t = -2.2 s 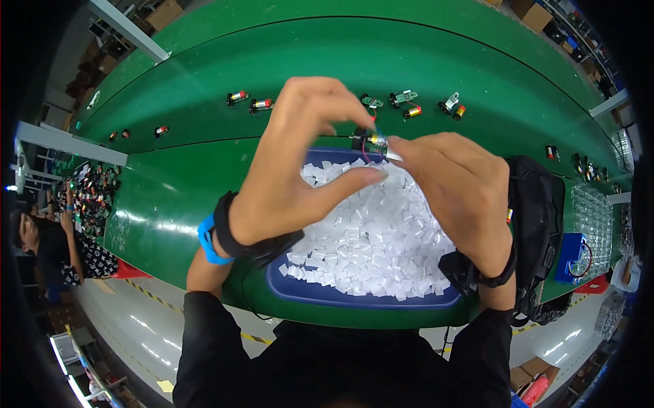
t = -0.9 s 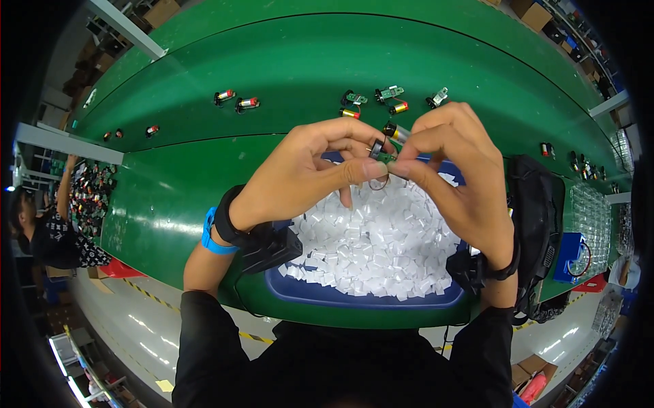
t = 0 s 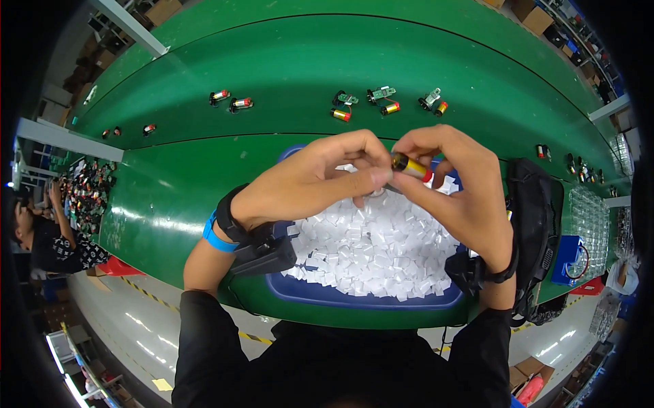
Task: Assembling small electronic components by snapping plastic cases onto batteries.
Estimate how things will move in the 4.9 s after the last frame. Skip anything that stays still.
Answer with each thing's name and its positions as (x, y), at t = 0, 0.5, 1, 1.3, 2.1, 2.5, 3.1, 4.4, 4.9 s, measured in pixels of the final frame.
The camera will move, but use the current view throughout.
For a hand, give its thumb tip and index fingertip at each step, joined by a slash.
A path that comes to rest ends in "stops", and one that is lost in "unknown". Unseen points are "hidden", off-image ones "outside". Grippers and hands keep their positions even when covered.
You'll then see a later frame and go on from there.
battery and circuit board assembly: (406, 168) (276, 238) (324, 208) (319, 206) (328, 252) (383, 231) (580, 209) (379, 70) (292, 91)
left hand: (383, 177)/(388, 171) (393, 168)/(399, 192) (399, 162)/(404, 163) (405, 176)/(413, 164) (435, 208)/(432, 189) (434, 203)/(445, 170) (439, 195)/(459, 140) (360, 75)/(358, 72) (303, 87)/(293, 75)
right hand: (404, 175)/(410, 145) (413, 212)/(416, 179) (432, 179)/(428, 160) (444, 184)/(432, 170) (453, 191)/(447, 177) (458, 200)/(469, 177) (463, 208)/(477, 185) (464, 205)/(457, 164) (468, 212)/(466, 173)

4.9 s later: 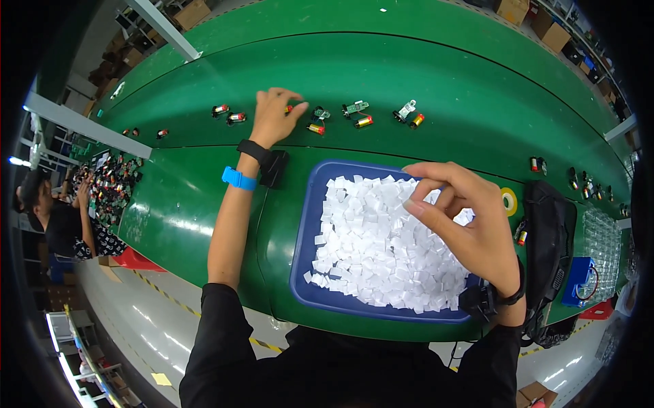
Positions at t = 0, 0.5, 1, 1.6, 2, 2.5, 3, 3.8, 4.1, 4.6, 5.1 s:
battery and circuit board assembly: (288, 109) (259, 115) stops
battery and circuit board assembly: (319, 120) (375, 132) (421, 165) (428, 168) (429, 169) (426, 168) (426, 172) (427, 184) (427, 184) (447, 193) (458, 195)
left hand: (302, 105)/(294, 95) (363, 145)/(364, 120) (403, 178)/(409, 162) (413, 185)/(415, 166) (415, 194)/(417, 166) (415, 191)/(414, 165) (412, 180)/(413, 169) (420, 181)/(431, 171) (422, 201)/(436, 171) (437, 212)/(446, 177) (442, 215)/(457, 168)
right hand: (417, 210)/(413, 174) (426, 185)/(430, 155) (441, 185)/(447, 175) (439, 191)/(446, 171) (441, 186)/(454, 177) (444, 186)/(452, 176) (460, 184)/(462, 168) (446, 203)/(450, 190) (453, 203)/(456, 194) (465, 210)/(466, 200) (472, 215)/(479, 191)

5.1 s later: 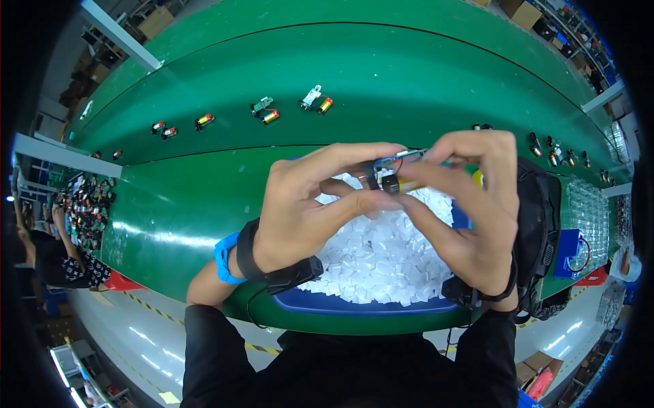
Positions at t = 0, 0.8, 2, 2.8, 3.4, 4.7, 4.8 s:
battery and circuit board assembly: (394, 173) (403, 181) (427, 179) (454, 197) (474, 193) (423, 115) (423, 115)
battery and circuit board assembly: (265, 110) (265, 110) (265, 110) (265, 110) (265, 110) (282, 117) (338, 115)
left hand: (383, 198)/(393, 144) (382, 209)/(394, 157) (430, 211)/(433, 147) (448, 219)/(465, 169) (455, 207)/(484, 173) (272, 116)/(257, 107) (316, 120)/(298, 101)
right hand: (418, 194)/(415, 166) (387, 259)/(387, 191) (458, 190)/(459, 155) (472, 211)/(475, 179) (480, 200)/(491, 184) (494, 238)/(496, 230) (495, 240)/(499, 230)

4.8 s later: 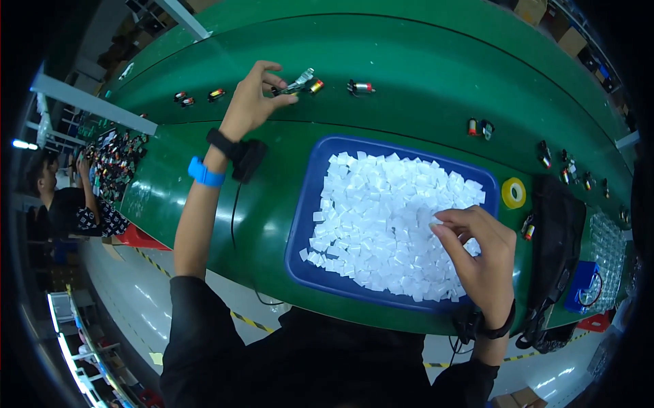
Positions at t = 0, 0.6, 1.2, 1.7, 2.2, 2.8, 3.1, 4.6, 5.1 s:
battery and circuit board assembly: (287, 90) (425, 219) (432, 199) (434, 210) (433, 219) (432, 213) (422, 207) (442, 197) (364, 95)
left hand: (296, 98)/(282, 80) (410, 199)/(415, 177) (413, 216)/(420, 200) (416, 216)/(420, 205) (409, 216)/(418, 215) (419, 210)/(430, 215) (417, 229)/(434, 216) (429, 227)/(441, 194) (333, 79)/(325, 77)
right hand: (438, 232)/(444, 221) (443, 248)/(449, 229) (441, 226)/(451, 209) (437, 226)/(448, 203) (428, 234)/(445, 215) (429, 243)/(440, 232) (430, 236)/(438, 225) (438, 235)/(439, 217) (429, 240)/(431, 216)

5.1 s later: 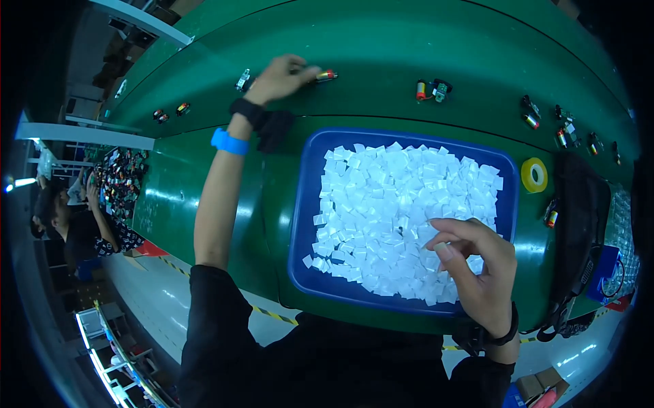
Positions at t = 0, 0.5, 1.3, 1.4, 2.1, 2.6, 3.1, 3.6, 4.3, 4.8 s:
battery and circuit board assembly: (245, 81) (253, 84) (452, 204) (453, 199) (453, 201) (457, 218) (440, 220) (437, 213) (452, 203) (455, 215)
left hand: (309, 68)/(301, 67) (252, 86)/(242, 74) (425, 211)/(426, 196) (432, 207)/(432, 202) (427, 206)/(427, 192) (422, 225)/(427, 212) (421, 216)/(434, 205) (425, 229)/(444, 205) (436, 224)/(446, 188) (432, 234)/(456, 197)
right hand: (431, 249)/(432, 219) (437, 247)/(432, 227) (454, 228)/(465, 215) (456, 225)/(466, 213) (465, 216)/(468, 193) (451, 236)/(464, 205) (444, 240)/(458, 231) (445, 238)/(457, 230) (455, 235)/(479, 217) (454, 234)/(460, 217)

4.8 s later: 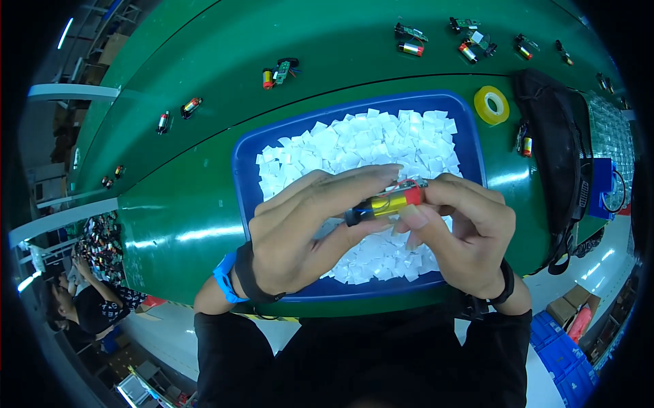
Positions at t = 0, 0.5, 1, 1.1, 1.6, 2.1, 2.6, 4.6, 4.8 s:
battery and circuit board assembly: (386, 202) (386, 183) (221, 80) (218, 84) (204, 101) stops
battery and circuit board assembly: (280, 73) (280, 73) (280, 73) (280, 73) (288, 78) (297, 84) (320, 100) (411, 217) (417, 193)
left hand: (376, 223)/(385, 175) (384, 202)/(390, 157) (259, 70)/(243, 66) (255, 70)/(239, 60) (307, 75)/(302, 61) (307, 82)/(295, 71) (335, 115)/(325, 97) (399, 200)/(403, 186) (399, 181)/(402, 167)
right hand: (399, 219)/(403, 195) (408, 199)/(399, 189) (440, 330)/(429, 314) (453, 343)/(439, 332) (517, 373)/(505, 379) (549, 388)/(538, 402) outside/(525, 396) (429, 216)/(434, 205) (420, 209)/(429, 201)

